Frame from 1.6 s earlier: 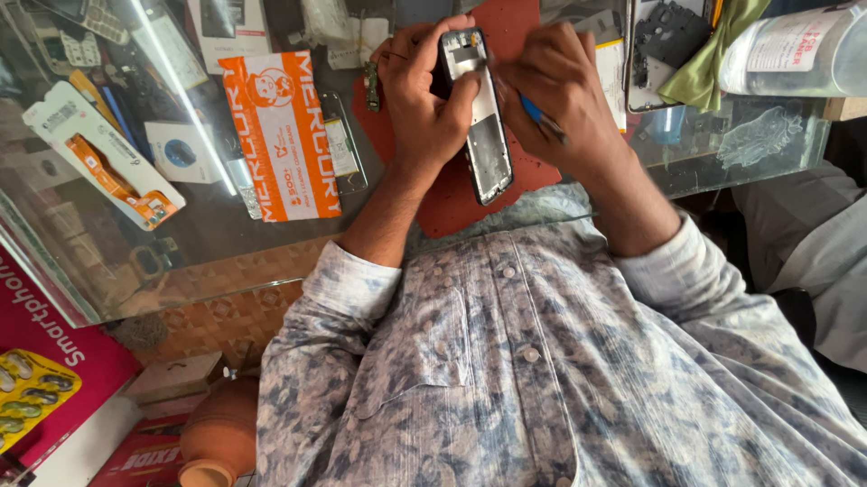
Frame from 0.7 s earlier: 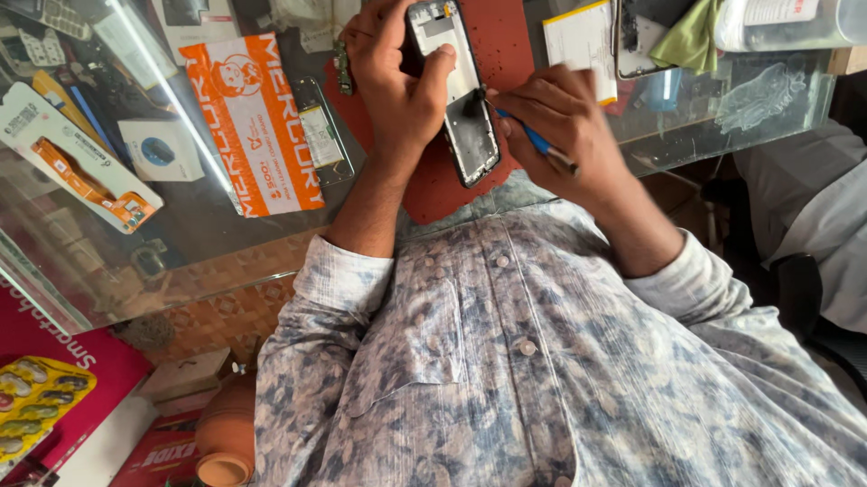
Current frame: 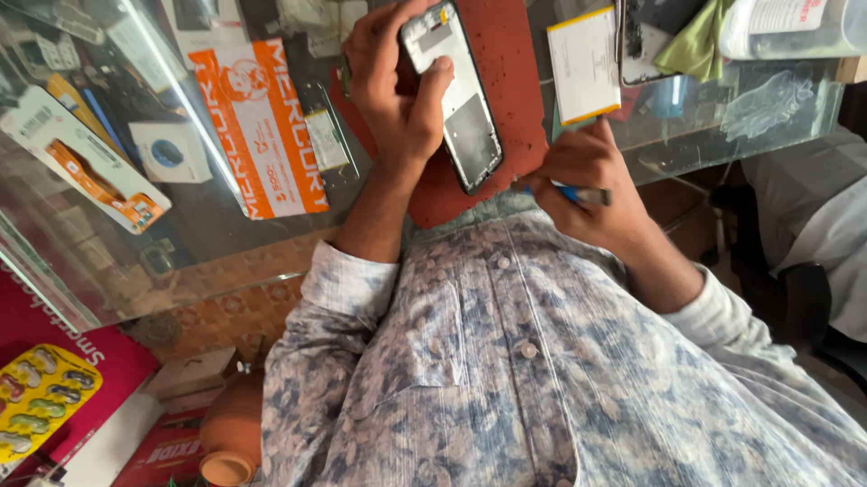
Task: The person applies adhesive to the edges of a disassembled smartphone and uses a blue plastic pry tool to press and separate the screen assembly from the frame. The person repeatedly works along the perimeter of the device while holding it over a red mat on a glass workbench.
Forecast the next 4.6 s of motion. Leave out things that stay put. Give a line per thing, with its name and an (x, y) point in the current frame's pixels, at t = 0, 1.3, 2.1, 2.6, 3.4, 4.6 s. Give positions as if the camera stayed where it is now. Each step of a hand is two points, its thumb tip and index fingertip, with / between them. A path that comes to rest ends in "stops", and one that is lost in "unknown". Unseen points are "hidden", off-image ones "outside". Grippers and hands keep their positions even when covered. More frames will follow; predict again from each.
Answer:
blue-handled double-ended brush tool: (566, 192) (562, 190) (556, 178) (544, 208) (587, 146) (559, 145)
right hand: (542, 170)/(530, 164) (533, 175)/(526, 154) (538, 167)/(526, 145) (527, 187)/(511, 160) (548, 141)/(547, 109) (541, 133)/(543, 121)

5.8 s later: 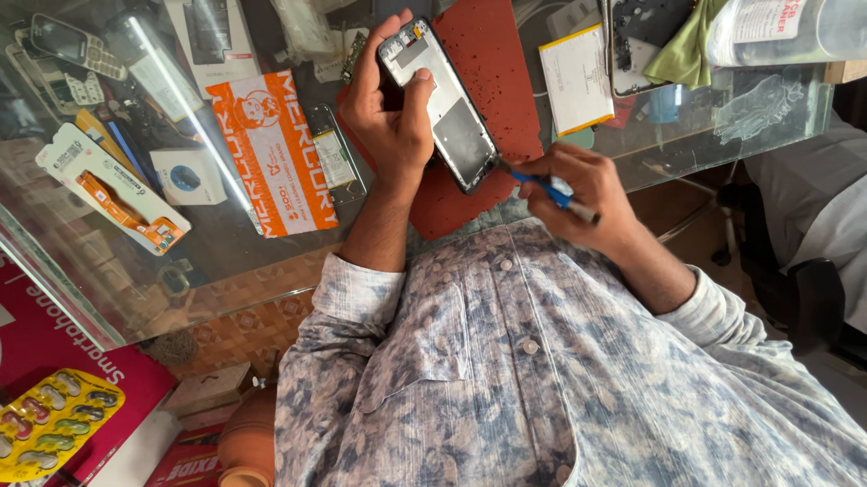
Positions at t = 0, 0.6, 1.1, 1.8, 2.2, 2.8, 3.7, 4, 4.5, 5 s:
disassembled smartphone frame: (439, 107) (449, 117) stops
blue-handled double-ended brush tool: (547, 191) (518, 150) (515, 150) (516, 118) (571, 156) (560, 149) (512, 130) (502, 113) (497, 80) (514, 84)
left hand: (418, 72)/(395, 21) (430, 77)/(411, 26) (430, 79)/(411, 25) (432, 78)/(414, 26) (436, 81)/(418, 27) (437, 87)/(424, 33) stops
right hand: (535, 186)/(530, 173) (511, 157)/(495, 118) (516, 160)/(488, 128) (507, 120)/(485, 96) (565, 156)/(542, 142) (542, 146)/(535, 121) (489, 122)/(482, 109) (475, 121)/(481, 109) (476, 103)/(503, 101) (482, 113)/(494, 109)

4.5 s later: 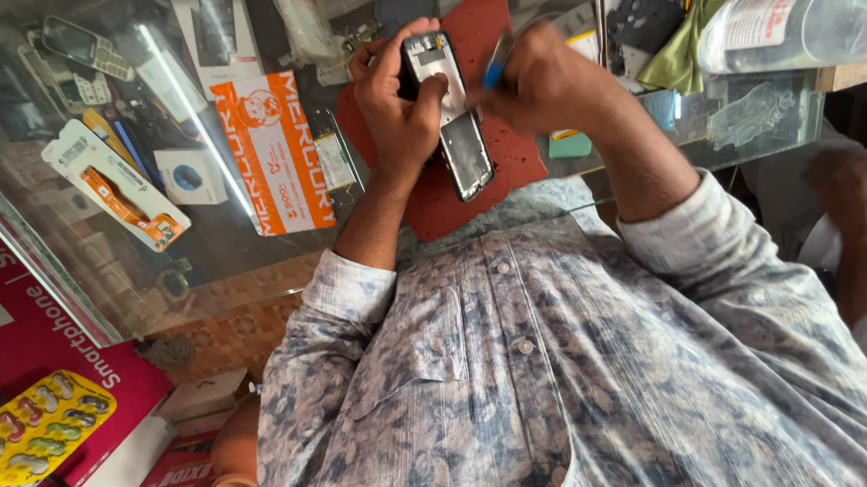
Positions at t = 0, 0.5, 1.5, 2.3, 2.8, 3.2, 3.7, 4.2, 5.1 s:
blue-handled double-ended brush tool: (494, 70) (511, 72) (533, 125) (543, 121) (541, 126) (524, 148) (516, 181) (503, 154) (502, 113)
right hand: (473, 93)/(501, 91) (479, 102)/(491, 98) (493, 135)/(492, 124) (521, 120)/(504, 104) (520, 124)/(505, 105) (508, 146)/(495, 120) (497, 166)/(485, 137) (492, 159)/(486, 133) (600, 31)/(611, 30)

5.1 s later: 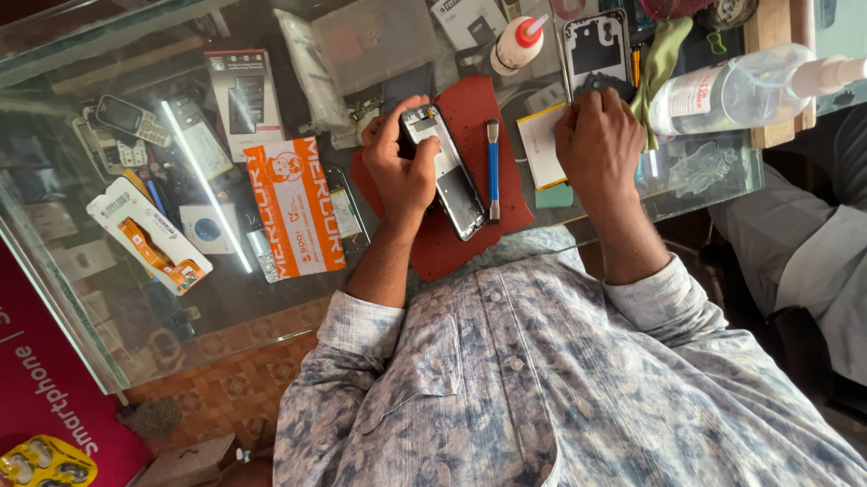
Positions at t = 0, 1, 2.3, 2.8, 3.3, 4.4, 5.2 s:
thin metal tweezers: (566, 61) hidden (561, 197) (531, 224) (517, 221) (502, 221) hidden
right hand: (568, 109)/(576, 109) (554, 63)/(573, 60) (552, 165)/(555, 143) (525, 224)/(520, 216) (512, 226)/(511, 217) (507, 240)/(486, 207) (557, 138)/(564, 92)

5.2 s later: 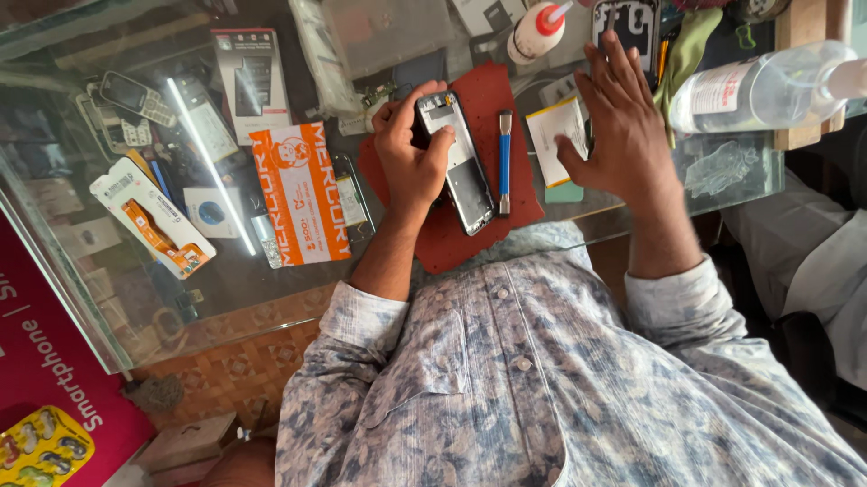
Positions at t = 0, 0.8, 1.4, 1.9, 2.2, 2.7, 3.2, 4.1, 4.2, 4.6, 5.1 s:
disassembled smartphone frame: (455, 162) (463, 161) (463, 158) (461, 159) (461, 159) (462, 159) (460, 159) (488, 189) (480, 185) (444, 172) (361, 221)
blue-handled double-ended brush tool: (504, 164) (480, 116) (490, 111) (502, 157) (508, 166) (491, 121) (469, 112) (548, 130) (527, 132) (534, 152) (512, 140)
left hand: (447, 131)/(439, 87) (450, 130)/(428, 76) (450, 130)/(428, 76) (449, 128)/(428, 77) (449, 129)/(431, 82) (450, 129)/(432, 80) (449, 129)/(432, 82) (492, 185)/(469, 108) (483, 191)/(438, 116) (425, 217)/(412, 200) (342, 182)/(336, 167)
right hand: (573, 131)/(584, 83) (474, 125)/(473, 102) (490, 123)/(481, 99) (499, 154)/(491, 142) (507, 177)/(501, 168) (496, 130)/(490, 113) (476, 124)/(468, 108) (506, 149)/(524, 99) (504, 137)/(510, 113) (516, 166)/(515, 166) (492, 154)/(511, 133)

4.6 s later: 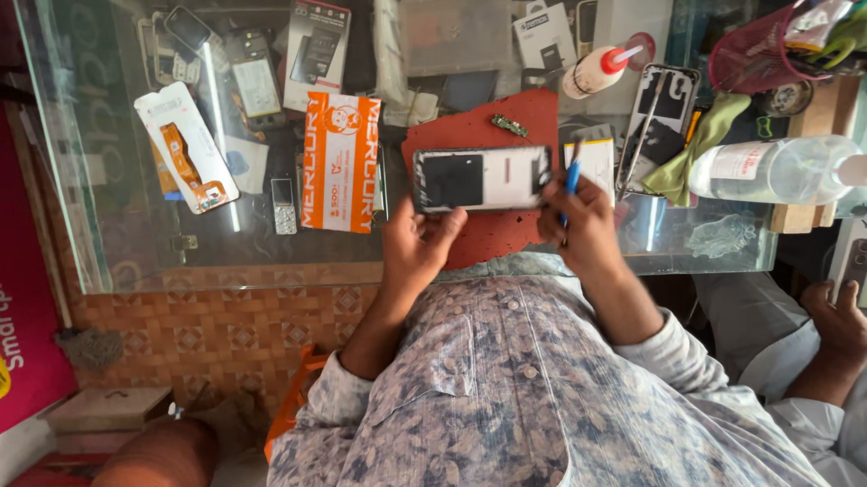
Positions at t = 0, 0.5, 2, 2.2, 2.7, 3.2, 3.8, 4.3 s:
disassembled smartphone frame: (484, 179) (396, 204) (498, 185) (497, 186) (497, 180) (494, 181) (504, 182) (520, 190)
blue-handled double-ended brush tool: (572, 179) (556, 163) (548, 185) (549, 216) (539, 181) (528, 171) (556, 162) (556, 162)
left hand: (459, 213)/(448, 196) (390, 162)/(387, 148) (495, 150)/(488, 153) (494, 150)/(484, 157) (498, 145)/(489, 146) (495, 143)/(488, 144) (504, 145)/(496, 144) (520, 151)/(509, 155)
right hand: (549, 190)/(547, 190) (531, 173)/(551, 159) (543, 191)/(536, 174) (546, 221)/(537, 199) (534, 204)/(530, 175) (517, 177)/(518, 157) (574, 306)/(579, 310) (553, 298)/(552, 294)

